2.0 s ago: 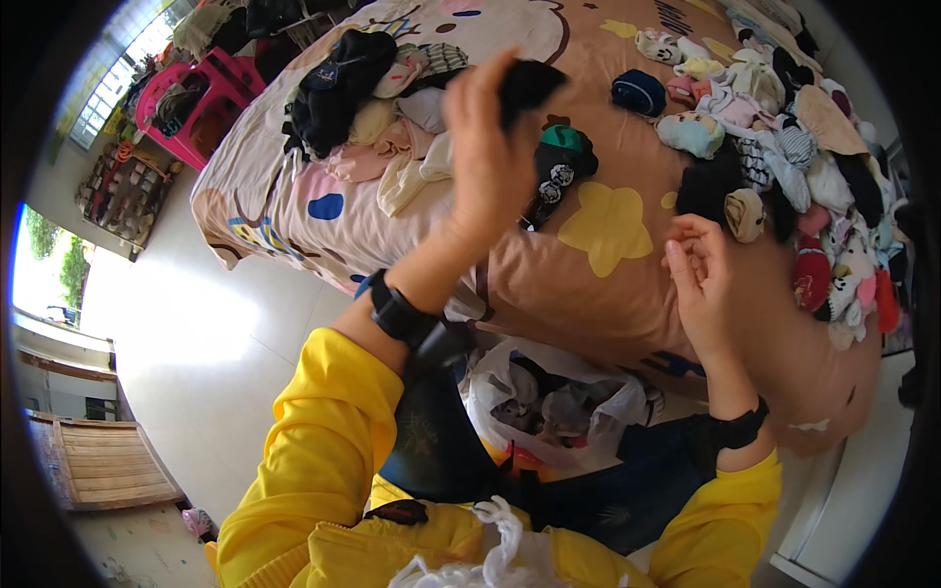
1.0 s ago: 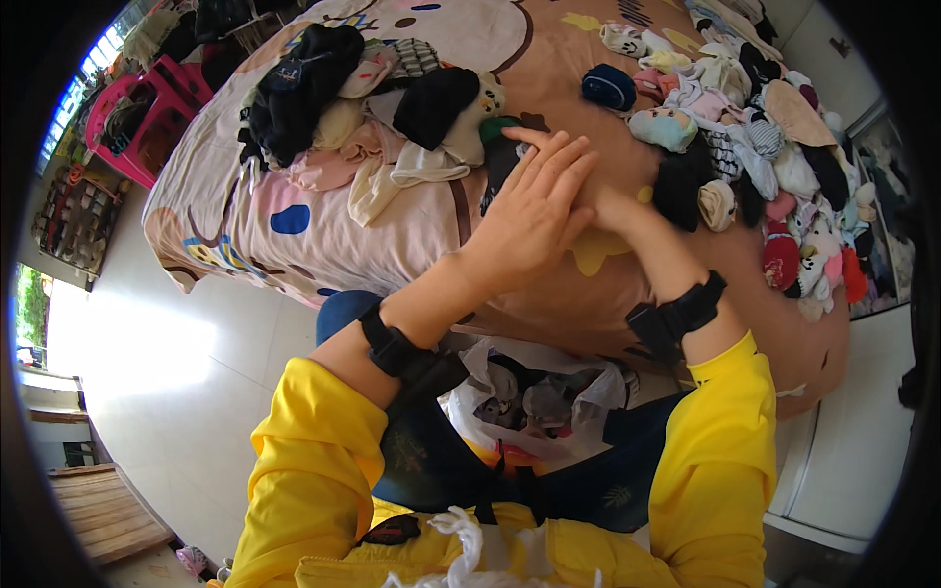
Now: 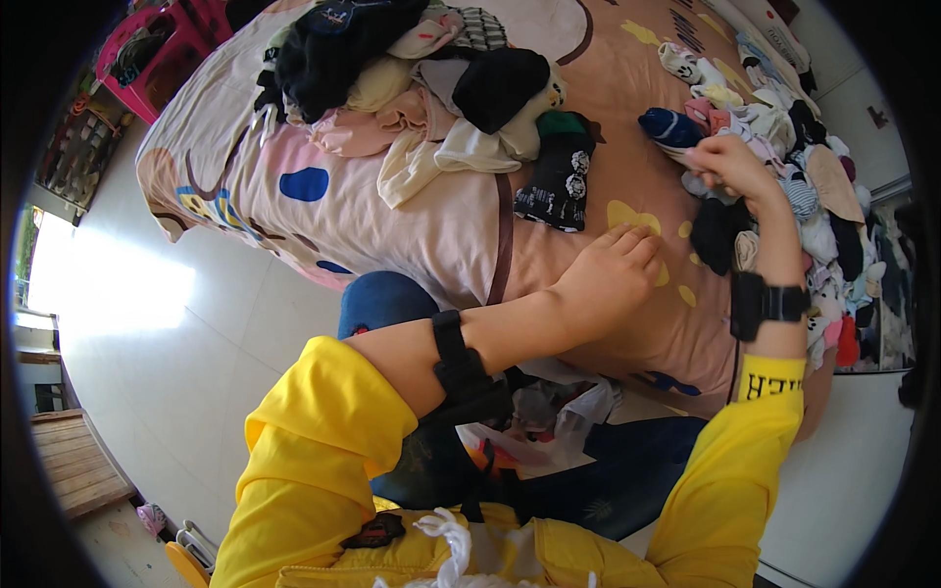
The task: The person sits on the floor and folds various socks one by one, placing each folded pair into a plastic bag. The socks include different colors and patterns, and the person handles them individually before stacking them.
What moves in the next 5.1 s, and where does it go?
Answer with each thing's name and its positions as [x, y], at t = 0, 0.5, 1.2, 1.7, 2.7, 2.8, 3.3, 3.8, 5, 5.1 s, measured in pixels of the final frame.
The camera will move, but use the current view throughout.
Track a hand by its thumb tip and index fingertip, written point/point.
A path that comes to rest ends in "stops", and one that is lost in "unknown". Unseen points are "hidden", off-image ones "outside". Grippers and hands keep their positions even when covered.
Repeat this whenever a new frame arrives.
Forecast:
navy polka-dot socks: [670, 128] [670, 128] [647, 143] [670, 244] [661, 290] [672, 295] [681, 279] [693, 269] [669, 282] [666, 277]
left hand: [638, 282]/[652, 253] [647, 259]/[663, 221] [643, 170]/[585, 125] [654, 238]/[672, 210] [659, 230]/[663, 246] [680, 245]/[673, 237] [671, 283]/[674, 249] [655, 265]/[663, 236] [663, 258]/[672, 222] [665, 260]/[671, 219]
right hand: [689, 154]/[699, 172] [784, 220]/[796, 223] [652, 168]/[658, 138] [667, 274]/[686, 258] [702, 240]/[680, 237] [715, 244]/[700, 246] [765, 261]/[765, 223] [760, 254]/[769, 242] [709, 285]/[723, 264] [713, 283]/[720, 269]

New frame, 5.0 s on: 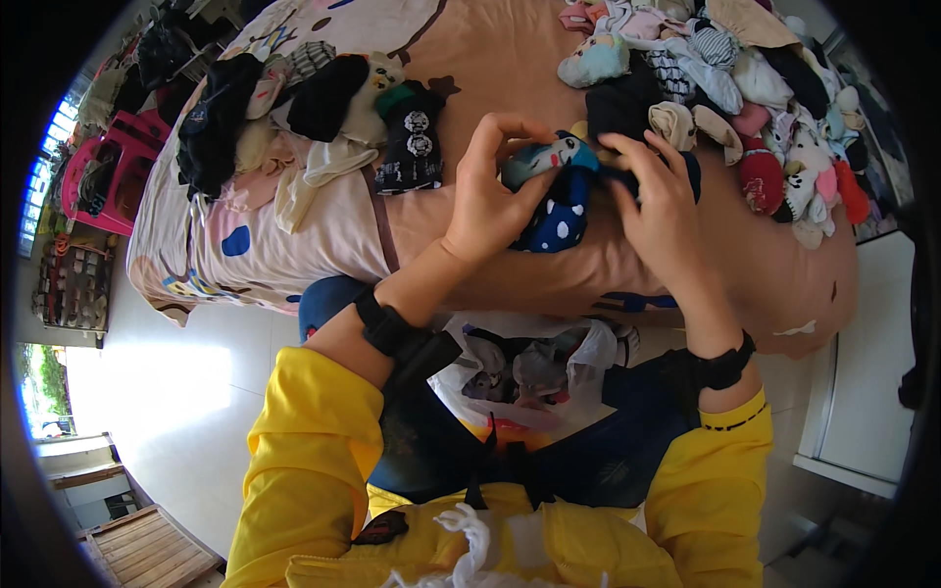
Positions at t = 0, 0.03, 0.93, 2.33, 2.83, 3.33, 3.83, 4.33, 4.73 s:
navy polka-dot socks: [566, 191] [565, 188] [626, 233] [526, 367] [517, 367] [523, 369] [533, 370] stops
light blue spotted socks: [594, 62] [594, 62] [594, 62] [594, 62] [594, 62] [594, 62] [597, 66] [542, 118] [538, 139]
left hand: [556, 169]/[539, 129] [557, 171]/[536, 127] [538, 231]/[549, 217] [535, 312]/[512, 314] [557, 289]/[534, 295] [569, 243]/[562, 254] [549, 161]/[546, 160] [540, 150]/[522, 94] [548, 186]/[525, 132]
right hand: [625, 176]/[625, 145] [634, 172]/[636, 154] [667, 174]/[640, 157] [525, 324]/[524, 320] [530, 361]/[527, 353] [487, 406]/[488, 389] [605, 58]/[621, 30] [572, 170]/[572, 151] [565, 173]/[581, 160]

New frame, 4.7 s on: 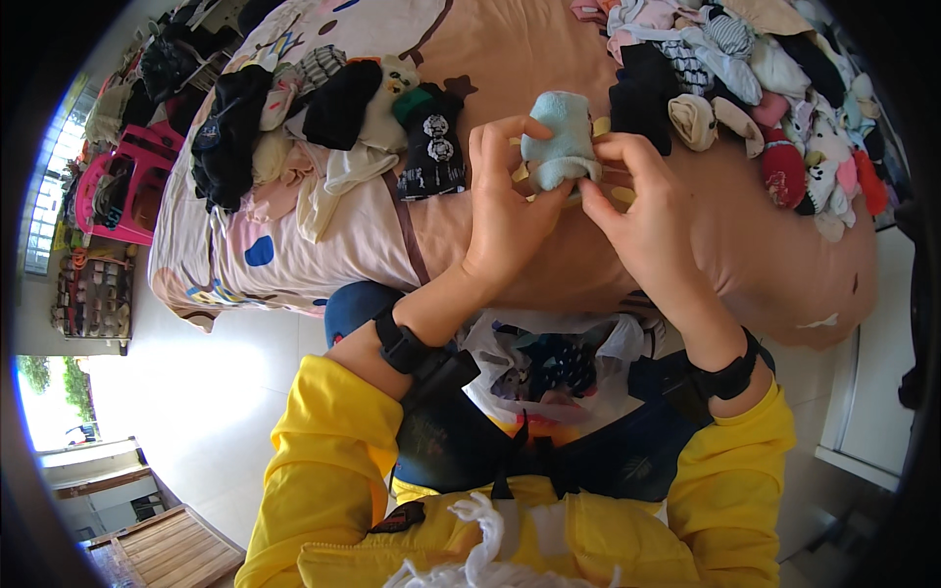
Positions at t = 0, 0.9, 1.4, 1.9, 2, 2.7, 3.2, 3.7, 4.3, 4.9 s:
light blue spotted socks: [560, 140] [568, 171] [520, 160] [577, 146] [578, 143] [579, 181] [566, 385] [526, 358] hidden hidden
left hand: [572, 186]/[546, 133] [523, 149]/[551, 139] [499, 135]/[518, 131] [490, 136]/[537, 126] [509, 149]/[537, 124] [497, 166]/[492, 152] [535, 369]/[539, 352] [492, 383]/[499, 351] [486, 382]/[500, 364] [549, 345]/[544, 325]
right hand: [588, 173]/[604, 160] [606, 128]/[586, 131] [584, 171]/[583, 143] [717, 96]/[709, 84] [719, 110]/[713, 96] [705, 224]/[710, 242] [643, 252]/[632, 257] [564, 398]/[542, 364] [499, 401]/[494, 388] [560, 333]/[567, 308]

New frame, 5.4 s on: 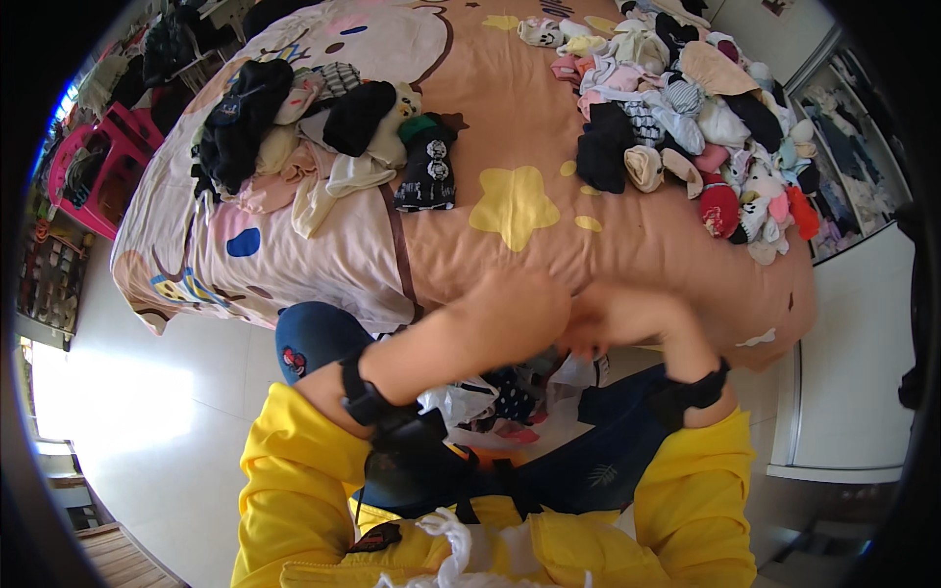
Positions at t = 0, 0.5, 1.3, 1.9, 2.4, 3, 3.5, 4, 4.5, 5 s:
plain black sock: [600, 160] [581, 170] [561, 186] [557, 197] [577, 215] [602, 205] [637, 183] [617, 191] [584, 192] [607, 201]
plain black sock: hidden hidden hidden hidden hidden [552, 214] [522, 172] [505, 154] stops
left hand: [541, 320]/[528, 319] [552, 211]/[541, 173] [552, 203]/[539, 170] [545, 213]/[534, 188] [537, 208]/[558, 205] [562, 228]/[565, 202] [528, 199]/[510, 149] [545, 203]/[539, 172] [536, 186]/[527, 165] [525, 174]/[511, 168]
right hand: [566, 337]/[561, 335] [583, 203]/[586, 197] [566, 218]/[574, 200] [592, 203]/[576, 198] [614, 191]/[593, 178] [653, 170]/[639, 160] [701, 182]/[692, 139] [678, 181]/[685, 149] [638, 225]/[624, 170] [662, 186]/[650, 183]

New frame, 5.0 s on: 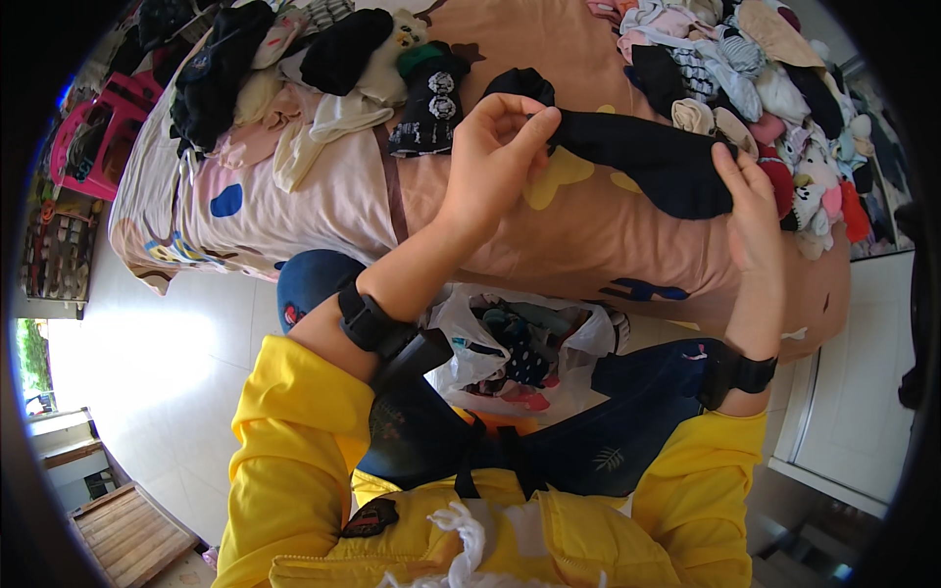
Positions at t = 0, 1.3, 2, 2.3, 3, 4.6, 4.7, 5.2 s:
plain black sock: [650, 159] hidden [697, 190] [697, 190] [697, 190] [637, 159] [629, 162] [673, 188]
plain black sock: [519, 85] [619, 139] [595, 151] [610, 148] [648, 212] [639, 157] [631, 161] [677, 189]
left hand: [552, 116]/[535, 108] [524, 95]/[520, 80] [545, 125]/[566, 93] [535, 133]/[548, 71] [580, 163]/[575, 179] [574, 142]/[557, 110] [569, 145]/[562, 108] [552, 166]/[552, 164]
right hand: [715, 150]/[700, 145] [706, 152]/[696, 138] [593, 220]/[652, 148] [681, 186]/[690, 171] [720, 212]/[703, 193] [695, 178]/[711, 162] [679, 186]/[701, 163] [746, 228]/[760, 247]

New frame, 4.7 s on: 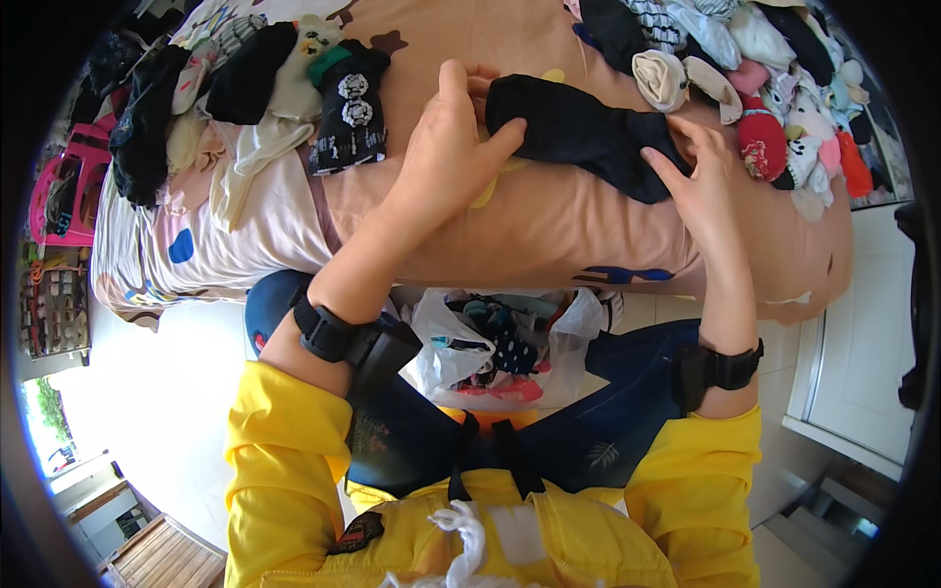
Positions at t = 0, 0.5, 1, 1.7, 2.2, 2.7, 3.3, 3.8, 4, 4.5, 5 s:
plain black sock: [585, 132] [629, 165] [626, 173] [568, 163] [580, 165] [578, 164] [585, 151] [596, 154] [593, 157] [601, 165] [605, 158]
plain black sock: [585, 132] [630, 160] [626, 168] [569, 161] [580, 163] [576, 160] [583, 146] [597, 150] [595, 152] [603, 160] [607, 151]
left hand: [513, 123]/[500, 82] [486, 155]/[480, 155] [477, 165]/[461, 181] [504, 129]/[503, 108] [491, 111]/[486, 104] [496, 145]/[483, 119] [491, 122]/[479, 92] [474, 106]/[498, 111] [480, 109]/[505, 117] [465, 107]/[492, 111] [448, 94]/[477, 95]
right hand: [653, 150]/[676, 121] [733, 198]/[752, 222] [721, 199]/[742, 225] [637, 183]/[645, 158] [672, 166]/[668, 147] [643, 192]/[644, 146] [652, 182]/[671, 164] [652, 174]/[667, 160] [649, 177]/[663, 162] [693, 168]/[716, 166] [711, 181]/[736, 173]

